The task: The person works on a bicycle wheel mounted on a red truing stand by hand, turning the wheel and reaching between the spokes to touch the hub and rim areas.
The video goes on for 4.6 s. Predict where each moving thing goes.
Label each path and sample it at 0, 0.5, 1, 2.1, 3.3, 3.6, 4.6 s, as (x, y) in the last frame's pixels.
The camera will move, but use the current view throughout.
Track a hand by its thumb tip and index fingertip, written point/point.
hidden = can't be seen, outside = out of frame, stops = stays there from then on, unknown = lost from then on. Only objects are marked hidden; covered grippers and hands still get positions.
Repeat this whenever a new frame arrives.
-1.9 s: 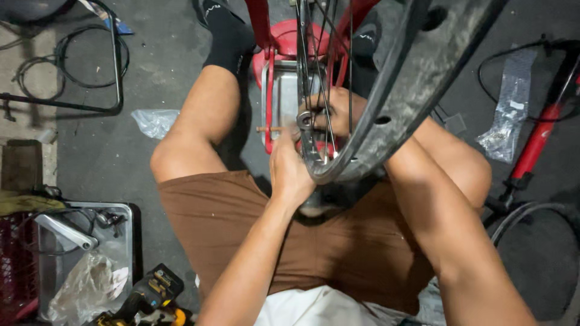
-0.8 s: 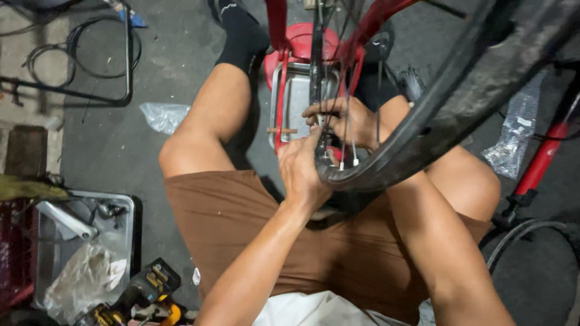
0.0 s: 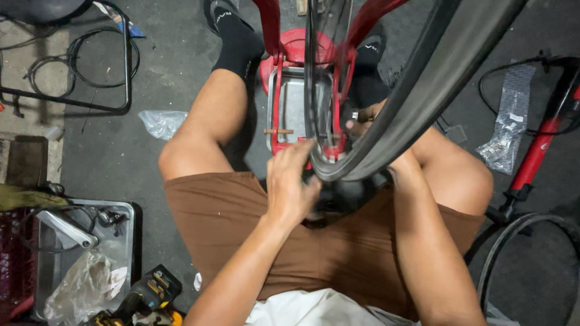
black spoked bicycle wheel: (408, 104) (414, 102) (432, 142) (448, 118) (453, 115) (452, 116) (408, 102)
small round metal spoke wrench: (354, 116) (353, 119) (391, 133) (471, 103) (483, 97) (477, 98) hidden
left hand: (316, 179)/(317, 144) (313, 171)/(300, 145) (307, 144)/(311, 124) (293, 115)/(300, 101) (294, 116)/(300, 102) (294, 115)/(299, 102) (332, 189)/(321, 162)
right hand: (348, 127)/(351, 132) (347, 127)/(347, 126) (390, 136)/(392, 134) (495, 105)/(501, 89) (494, 102)/(494, 90) (491, 105)/(494, 95) (380, 144)/(377, 129)

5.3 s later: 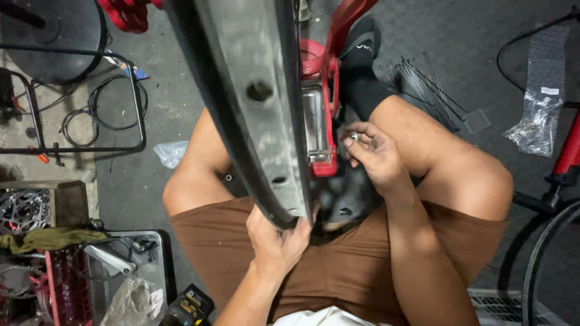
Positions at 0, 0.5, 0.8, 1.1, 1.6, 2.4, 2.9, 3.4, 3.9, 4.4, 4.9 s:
black spoked bicycle wheel: (263, 109) (245, 101) (271, 44) (243, 34) outside (416, 147) (425, 150) (434, 166) (433, 165) (423, 155) (433, 165)
small round metal spoke wrench: (354, 137) (318, 127) hidden hidden hidden (314, 129) (312, 141) (308, 142) (309, 144) (308, 140) (308, 132)
left hand: (311, 204)/(299, 192) (324, 176)/(315, 171) (324, 159)/(317, 143) (325, 130)/(317, 108) (306, 148)/(297, 120) (323, 171)/(299, 144) (314, 166)/(294, 140) (305, 164)/(289, 134) (317, 172)/(302, 149) (318, 172)/(291, 139) (318, 171)/(301, 140)
right hand: (347, 142)/(345, 131) (317, 138)/(317, 116) (303, 150)/(305, 131) (270, 182)/(272, 165) (290, 147)/(280, 141) (320, 128)/(319, 126) (312, 149)/(314, 134) (311, 146)/(307, 138) (308, 146)/(302, 142) (312, 148)/(313, 135) (307, 138)/(318, 139)

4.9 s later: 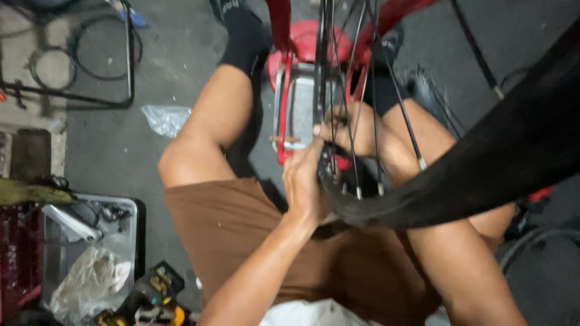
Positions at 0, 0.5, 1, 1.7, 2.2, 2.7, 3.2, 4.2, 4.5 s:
black spoked bicycle wheel: (453, 177) (456, 181) (443, 164) (439, 156) (430, 137) (421, 119) (421, 132) (444, 155) (445, 154)
small round metal spoke wrench: (321, 125) (327, 133) (320, 139) (316, 126) (334, 126) (337, 130) (323, 140) (319, 130) (321, 133)
left hand: (330, 167)/(319, 133) (325, 165)/(324, 131) (333, 173)/(302, 124) (332, 169)/(305, 121) (336, 173)/(312, 126) (340, 176)/(313, 129) (327, 167)/(313, 134) (329, 166)/(320, 135) (326, 167)/(309, 136)
right hand: (320, 131)/(330, 133) (335, 134)/(333, 129) (318, 144)/(309, 136) (324, 123)/(323, 120) (338, 125)/(342, 123) (339, 137)/(341, 120) (325, 145)/(327, 127) (321, 138)/(322, 132) (338, 139)/(321, 129)

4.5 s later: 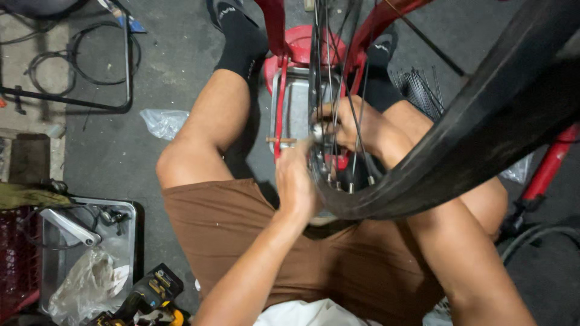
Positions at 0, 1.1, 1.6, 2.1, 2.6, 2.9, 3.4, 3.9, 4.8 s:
black spoked bicycle wheel: (440, 149) (430, 126) (430, 129) (428, 127) (428, 123) (433, 125) (421, 116) stops
small round metal spoke wrench: (317, 131) (312, 128) (313, 129) (313, 128) (311, 132) (315, 128) (311, 134) (307, 135) (330, 112)
left hand: (323, 164)/(306, 134) (317, 156)/(296, 124) (314, 158)/(308, 131) (306, 159)/(303, 131) (321, 162)/(304, 133) (314, 165)/(305, 135) (327, 169)/(290, 125) (325, 169)/(310, 134) (331, 170)/(309, 129)
right hand: (335, 137)/(317, 128) (314, 132)/(312, 129) (317, 142)/(313, 126) (324, 129)/(319, 124) (322, 134)/(312, 126) (319, 140)/(308, 123) (310, 137)/(303, 129) (319, 133)/(312, 129) (328, 122)/(335, 120)

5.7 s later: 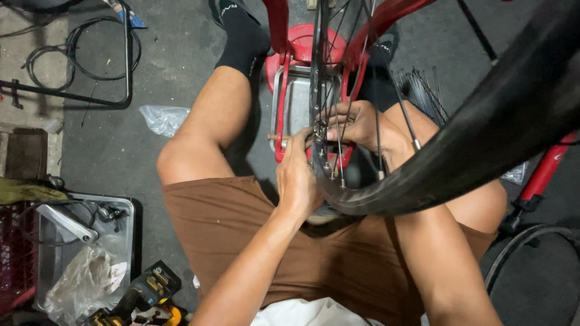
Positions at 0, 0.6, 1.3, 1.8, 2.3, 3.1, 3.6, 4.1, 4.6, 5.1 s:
black spoked bicycle wheel: (444, 154) (447, 164) (439, 147) (441, 139) (442, 146) (423, 119) (355, 97) (361, 106) (447, 156) (446, 155)
small round metal spoke wrench: (320, 130) (318, 131) (315, 130) (317, 121) (316, 133) (331, 109) (328, 113) (325, 118) (321, 123) (323, 125)
left hand: (330, 157)/(307, 125) (331, 163)/(306, 123) (327, 160)/(304, 114) (319, 155)/(317, 134) (326, 159)/(318, 123) (347, 176)/(314, 127) (326, 163)/(310, 122) (311, 152)/(301, 121) (332, 154)/(322, 122) (336, 156)/(312, 123)
right hand: (329, 137)/(322, 121) (329, 137)/(318, 121) (320, 133)/(310, 122) (316, 124)/(324, 129) (321, 137)/(316, 126) (322, 126)/(322, 112) (338, 120)/(340, 104) (324, 126)/(325, 107) (325, 133)/(320, 127) (327, 138)/(326, 125)

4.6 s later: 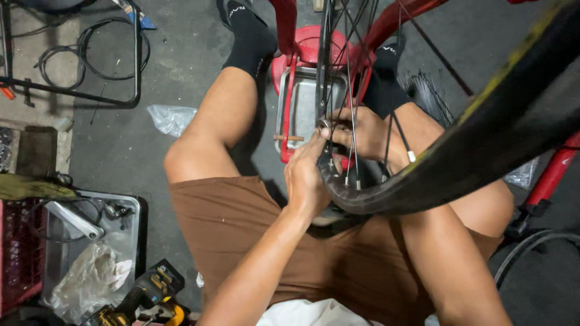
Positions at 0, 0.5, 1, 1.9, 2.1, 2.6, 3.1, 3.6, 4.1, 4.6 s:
black spoked bicycle wheel: (449, 158) (448, 157) (441, 137) (435, 127) (433, 128) (436, 127) (438, 124) (426, 119) (434, 125) (432, 123)
small round metal spoke wrench: (324, 125) (325, 127) (318, 124) (316, 133) (317, 125) (318, 126) (328, 129) (316, 134) (316, 131) (316, 124)
left hand: (334, 156)/(324, 124) (338, 158)/(314, 125) (324, 151)/(328, 138) (337, 163)/(298, 117) (323, 160)/(311, 130) (325, 161)/(316, 131) (348, 174)/(320, 132) (330, 162)/(312, 128) (332, 162)/(297, 120) (331, 155)/(322, 125)
right hand: (327, 135)/(322, 129) (329, 140)/(328, 127) (319, 134)/(320, 128) (321, 133)/(311, 126) (322, 130)/(320, 123) (323, 127)/(317, 120) (332, 131)/(328, 111) (331, 134)/(328, 124) (325, 138)/(316, 125) (323, 131)/(319, 129)

